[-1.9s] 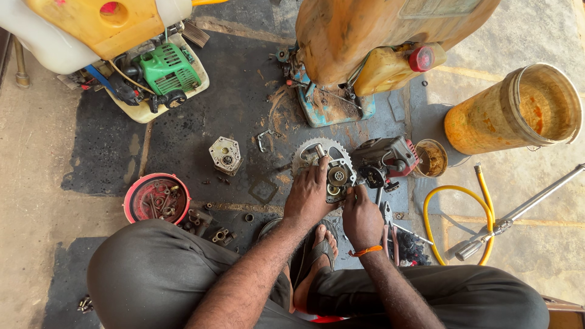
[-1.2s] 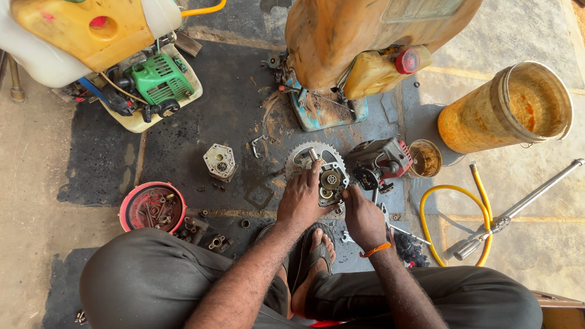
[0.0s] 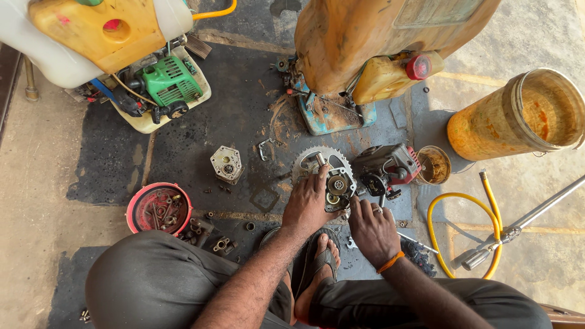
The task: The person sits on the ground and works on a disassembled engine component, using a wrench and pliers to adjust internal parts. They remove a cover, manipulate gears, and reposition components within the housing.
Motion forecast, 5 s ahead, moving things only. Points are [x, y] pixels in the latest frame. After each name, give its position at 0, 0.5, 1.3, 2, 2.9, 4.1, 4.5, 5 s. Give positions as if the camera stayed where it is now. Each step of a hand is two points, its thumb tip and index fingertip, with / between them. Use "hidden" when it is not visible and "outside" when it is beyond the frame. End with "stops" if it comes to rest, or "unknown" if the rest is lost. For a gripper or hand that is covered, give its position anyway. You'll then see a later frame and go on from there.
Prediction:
left hand: [342, 214]/[324, 162] [344, 213]/[324, 162] [342, 212]/[324, 163] [343, 213]/[324, 162] [327, 224]/[333, 158] [329, 221]/[330, 160] [331, 220]/[331, 160] [330, 216]/[328, 161]
right hand: [355, 219]/[358, 196] [356, 221]/[354, 198] [358, 199]/[358, 201] [351, 202]/[355, 199] stops

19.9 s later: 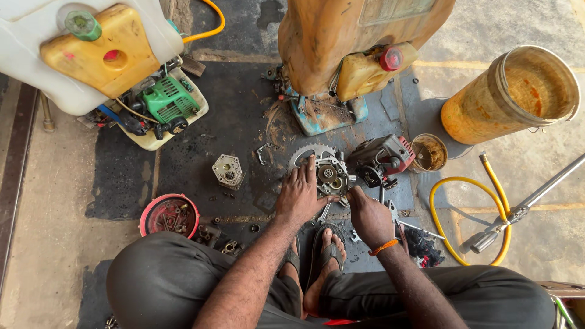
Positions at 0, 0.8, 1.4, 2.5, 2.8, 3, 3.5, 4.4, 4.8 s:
left hand: [339, 200]/[309, 153] [340, 204]/[307, 157] [342, 206]/[308, 159] [330, 207]/[328, 161] [330, 206]/[328, 160] [328, 206]/[331, 160] [332, 210]/[333, 159] [334, 210]/[336, 159] [337, 208]/[333, 157]
right hand: [349, 196]/[355, 196] [352, 188]/[355, 187] [349, 192]/[353, 193] [358, 188]/[361, 188] [353, 185]/[356, 185] [352, 183]/[353, 178] [351, 188]/[352, 183] [351, 189]/[354, 185] [351, 193]/[354, 191]

